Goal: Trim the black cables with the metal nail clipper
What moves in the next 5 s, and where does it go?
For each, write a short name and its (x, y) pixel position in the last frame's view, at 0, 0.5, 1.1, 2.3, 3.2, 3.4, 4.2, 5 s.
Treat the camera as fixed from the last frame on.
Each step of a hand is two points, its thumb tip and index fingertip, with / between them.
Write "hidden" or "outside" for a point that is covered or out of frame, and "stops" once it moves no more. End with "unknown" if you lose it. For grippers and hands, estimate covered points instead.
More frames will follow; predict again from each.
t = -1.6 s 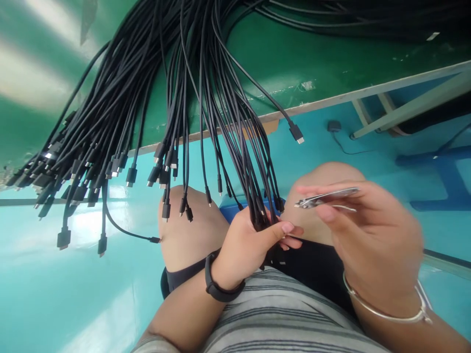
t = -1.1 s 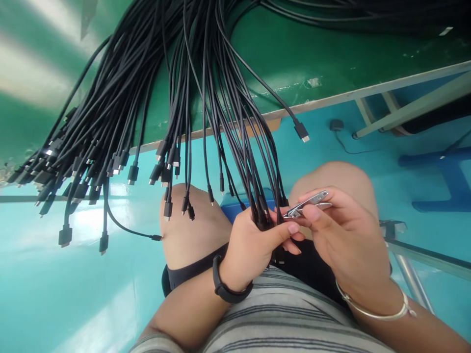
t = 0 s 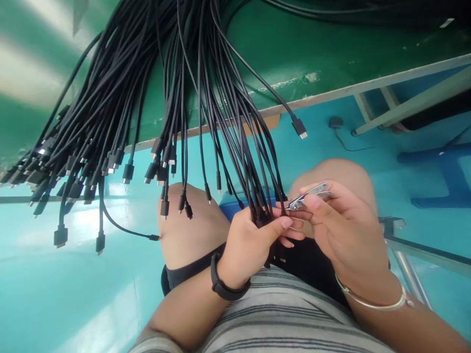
metal nail clipper: (306, 197) (306, 199) (311, 191) (299, 171) (308, 203) (311, 200) (301, 198) (341, 178)
left hand: (296, 214)/(294, 213) (295, 214)/(293, 217) (300, 221)/(292, 217) (301, 227)/(296, 221) (299, 224)/(297, 216) (302, 224)/(295, 217) (290, 215)/(291, 211) (290, 216)/(285, 200)
right hand: (306, 194)/(305, 197) (306, 198)/(302, 199) (303, 192)/(302, 188) (296, 173)/(299, 165) (303, 205)/(303, 201) (307, 200)/(306, 197) (300, 197)/(297, 195) (319, 188)/(333, 176)

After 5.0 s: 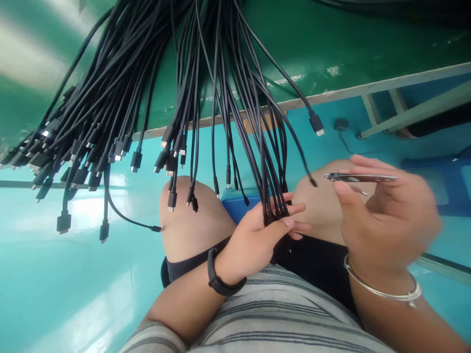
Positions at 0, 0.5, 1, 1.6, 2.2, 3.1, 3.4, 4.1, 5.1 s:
metal nail clipper: (358, 177) (312, 198) (306, 197) (313, 194) (309, 195) (307, 200) (339, 176) (301, 179) (313, 203)
left hand: (301, 214)/(295, 198) (307, 221)/(301, 208) (304, 220)/(295, 212) (309, 221)/(298, 216) (301, 214)/(299, 213) (303, 218)/(301, 218) (295, 217)/(290, 213) (302, 217)/(301, 217) (301, 219)/(293, 219)
right hand: (332, 187)/(349, 175) (310, 202)/(309, 197) (304, 196)/(304, 195) (311, 190)/(309, 192) (308, 192)/(306, 192) (305, 205)/(303, 199) (324, 181)/(327, 172) (295, 180)/(295, 176) (310, 207)/(309, 202)

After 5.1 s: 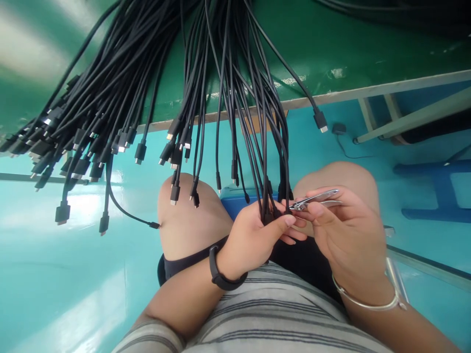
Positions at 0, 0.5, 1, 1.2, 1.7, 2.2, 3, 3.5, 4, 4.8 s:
left hand: (303, 215)/(294, 215) (307, 220)/(291, 212) (300, 213)/(294, 212) (302, 214)/(294, 213) (300, 215)/(303, 208) (308, 218)/(297, 215) (296, 211)/(307, 213) (306, 217)/(292, 213) (305, 217)/(279, 218) (302, 218)/(278, 217)
right hand: (311, 203)/(310, 198) (315, 196)/(314, 193) (311, 197)/(310, 194) (310, 199)/(309, 196) (313, 197)/(311, 192) (314, 200)/(314, 195) (318, 190)/(317, 191) (316, 204)/(315, 200) (308, 204)/(308, 199) (307, 202)/(307, 199)

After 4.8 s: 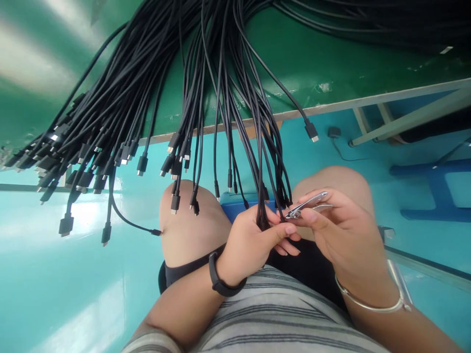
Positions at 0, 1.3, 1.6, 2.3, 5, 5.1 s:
metal nail clipper: (306, 205) (338, 173) (331, 181) (293, 179) (320, 168) (331, 170)
bunch of black cables: (258, 164) (253, 153) (255, 152) (252, 150) (269, 163) (271, 164)
left hand: (298, 224)/(276, 224) (269, 194)/(266, 189) (278, 195)/(276, 199) (277, 199)/(270, 201) (296, 223)/(290, 222) (302, 227)/(292, 224)
right hand: (303, 208)/(303, 205) (326, 179)/(327, 172) (319, 186)/(325, 181) (286, 181)/(288, 180) (309, 171)/(313, 165) (316, 173)/(319, 169)

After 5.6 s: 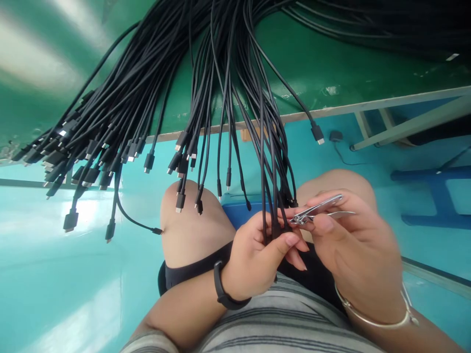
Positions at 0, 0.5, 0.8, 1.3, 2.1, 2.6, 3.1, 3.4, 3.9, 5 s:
metal nail clipper: (316, 210) (311, 209) (310, 208) (305, 201) (306, 200) (308, 205) (302, 207) (303, 203) hidden (305, 204)
left hand: (299, 232)/(297, 217) (299, 230)/(297, 217) (299, 228)/(296, 215) (298, 221)/(293, 208) (299, 221)/(295, 216) (304, 224)/(287, 213) (300, 225)/(275, 221) (304, 224)/(275, 221) (289, 214)/(289, 204) (297, 219)/(283, 221)
right hand: (315, 214)/(316, 207) (310, 213)/(310, 206) (309, 211)/(310, 206) (305, 204)/(305, 199) (307, 203)/(307, 198) (307, 208)/(307, 201) (297, 212)/(298, 207) (302, 207)/(302, 201) unknown

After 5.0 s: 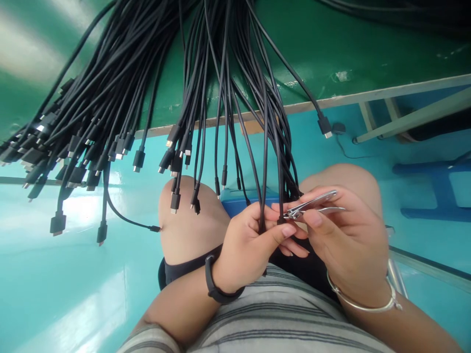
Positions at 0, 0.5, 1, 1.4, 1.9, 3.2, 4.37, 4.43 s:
bunch of black cables: (265, 163) (265, 163) (270, 163) (271, 163) (279, 167) stops
left hand: (300, 221)/(285, 222) (307, 229)/(273, 223) (290, 219)/(300, 213) (293, 219)/(299, 216) (292, 226)/(301, 216) (291, 228)/(285, 229) (290, 226)/(295, 226) (288, 225)/(298, 225)
right hand: (304, 210)/(304, 203) (311, 205)/(314, 196) stops

